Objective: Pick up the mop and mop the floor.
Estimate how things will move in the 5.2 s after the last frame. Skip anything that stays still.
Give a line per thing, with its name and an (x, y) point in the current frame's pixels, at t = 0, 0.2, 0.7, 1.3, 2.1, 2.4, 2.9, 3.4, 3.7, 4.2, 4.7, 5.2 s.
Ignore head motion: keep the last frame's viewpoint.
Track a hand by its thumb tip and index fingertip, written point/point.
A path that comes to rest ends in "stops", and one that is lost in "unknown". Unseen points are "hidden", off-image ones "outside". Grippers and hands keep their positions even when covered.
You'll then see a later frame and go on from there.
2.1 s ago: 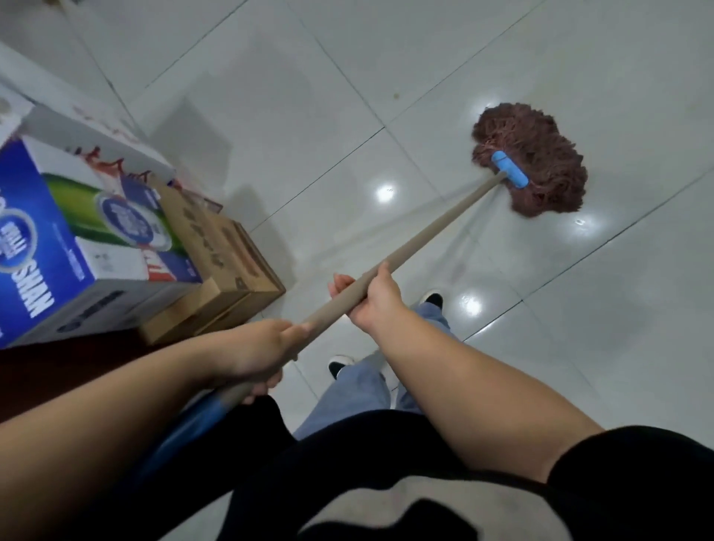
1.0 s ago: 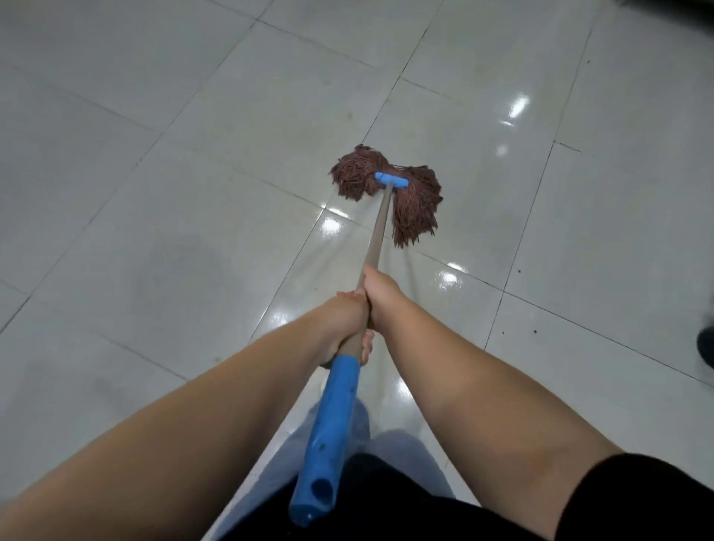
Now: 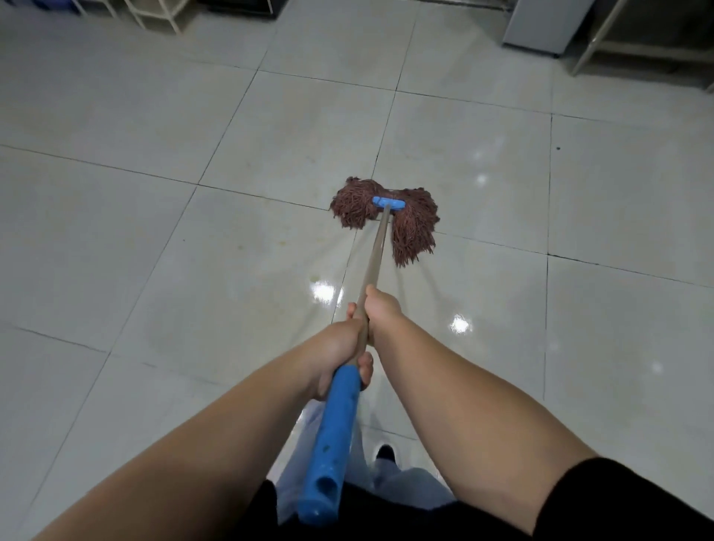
string mop with blue grip: (374, 268) (364, 187) (401, 72) outside outside outside (372, 8) (288, 155) (289, 142) (303, 103) (255, 321) (203, 466)
left hand: (370, 311)/(376, 337) (357, 211)/(356, 235) (406, 80)/(412, 93) outside outside outside (363, 21)/(372, 34) (279, 208)/(295, 228) (293, 178)/(305, 197) (315, 120)/(328, 133) (257, 448)/(278, 494) outside
right hand: (365, 288)/(355, 300) (355, 208)/(348, 216) (404, 95)/(396, 107) outside/(438, 2) outside outside (361, 49)/(364, 58) (289, 197)/(292, 208) (298, 173)/(299, 185) (313, 129)/(310, 131) (273, 372)/(270, 389) (212, 500)/(225, 518)

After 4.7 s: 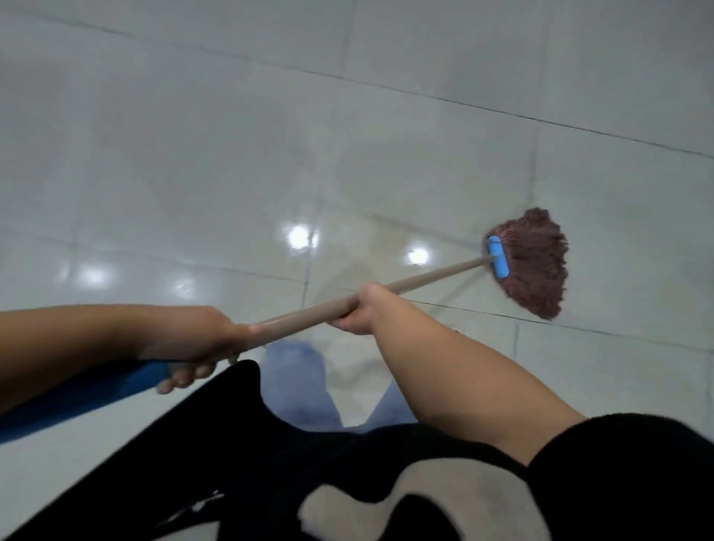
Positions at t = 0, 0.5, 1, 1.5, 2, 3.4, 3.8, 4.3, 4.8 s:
string mop with blue grip: (407, 284) (254, 260) (474, 181) (365, 171) outside outside outside outside hidden
left hand: (273, 335)/(230, 368) (71, 312)/(18, 346) (431, 206)/(403, 227) (285, 192)/(252, 214) outside outside outside unknown
right hand: (349, 297)/(331, 300) (225, 260)/(211, 274) (451, 200)/(427, 213) (350, 181)/(340, 196) outside outside outside outside outside

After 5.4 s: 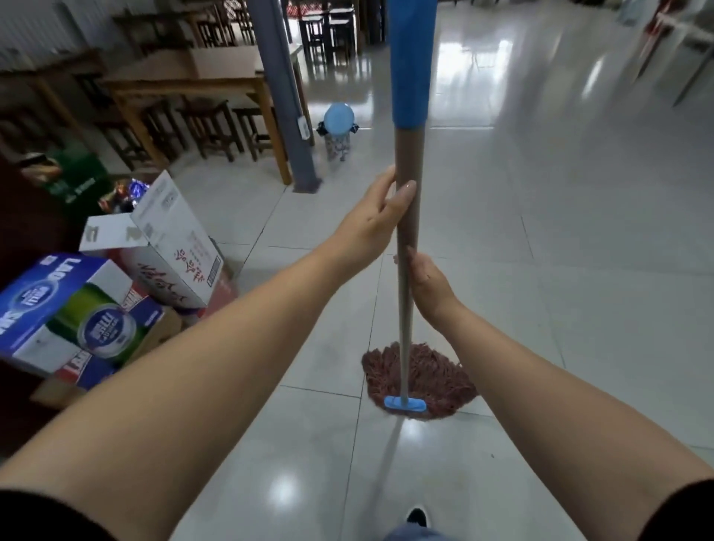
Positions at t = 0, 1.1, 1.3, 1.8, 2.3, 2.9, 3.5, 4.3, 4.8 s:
string mop with blue grip: (406, 273) outside hidden outside outside hidden hidden hidden hidden
right hand: (398, 241)/(387, 254) outside unknown

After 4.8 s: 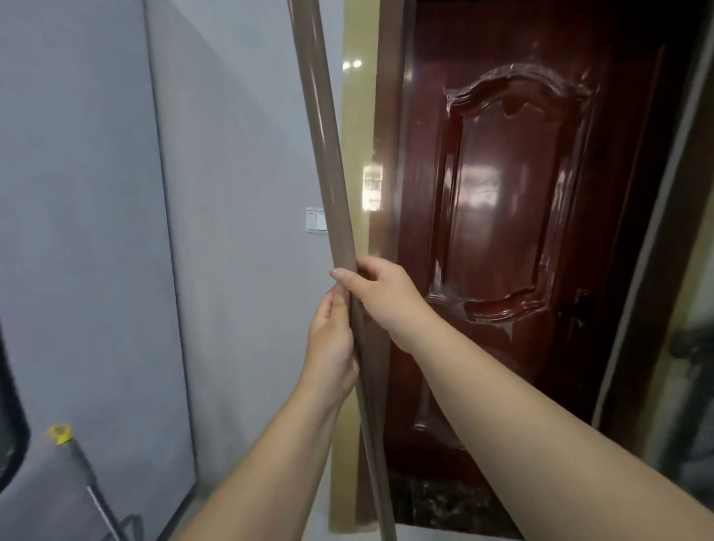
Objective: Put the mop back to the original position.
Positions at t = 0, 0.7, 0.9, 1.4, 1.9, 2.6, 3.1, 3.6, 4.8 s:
string mop with blue grip: (355, 307) (264, 257) (237, 257) (192, 263) (180, 325) (213, 344) (215, 336) (165, 437) (165, 437)
left hand: (343, 281)/(360, 272) (256, 234)/(272, 231) (226, 234)/(243, 233) (192, 237)/(205, 241) (186, 295)/(195, 294) (204, 325)/(209, 329) (202, 317)/(207, 322) (193, 310)/(204, 312) (61, 540)/outside
right hand: (330, 268)/(324, 269) (251, 226)/(257, 229) (222, 226)/(228, 229) (188, 230)/(191, 232) (183, 289)/(187, 286) (209, 320)/(208, 328) (215, 320)/(216, 330) (204, 311)/(206, 322) (129, 508)/(126, 533)

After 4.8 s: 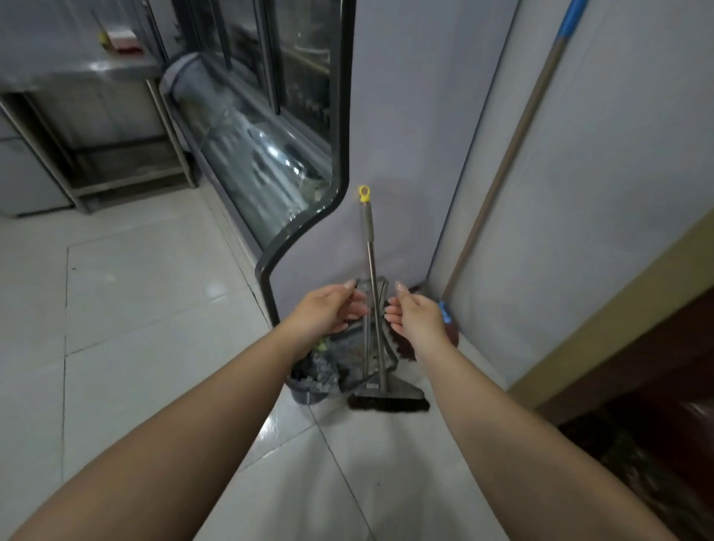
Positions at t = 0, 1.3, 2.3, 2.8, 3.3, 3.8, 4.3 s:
metal-handled broom with yellow tip: (375, 301) (379, 274) (383, 259) (370, 262) (370, 261) (367, 258) (373, 260)
left hand: (352, 278)/(366, 297) (376, 254)/(368, 251) (384, 248)/(382, 246) (369, 268)/(366, 258) (373, 262)/(365, 253) (373, 256)/(364, 250) (373, 257)/(364, 256)
right hand: (394, 285)/(388, 302) (380, 272)/(372, 283) (384, 243)/(381, 245) (367, 236)/(367, 237) (367, 233)/(370, 237) (366, 227)/(371, 233) (373, 235)/(374, 238)

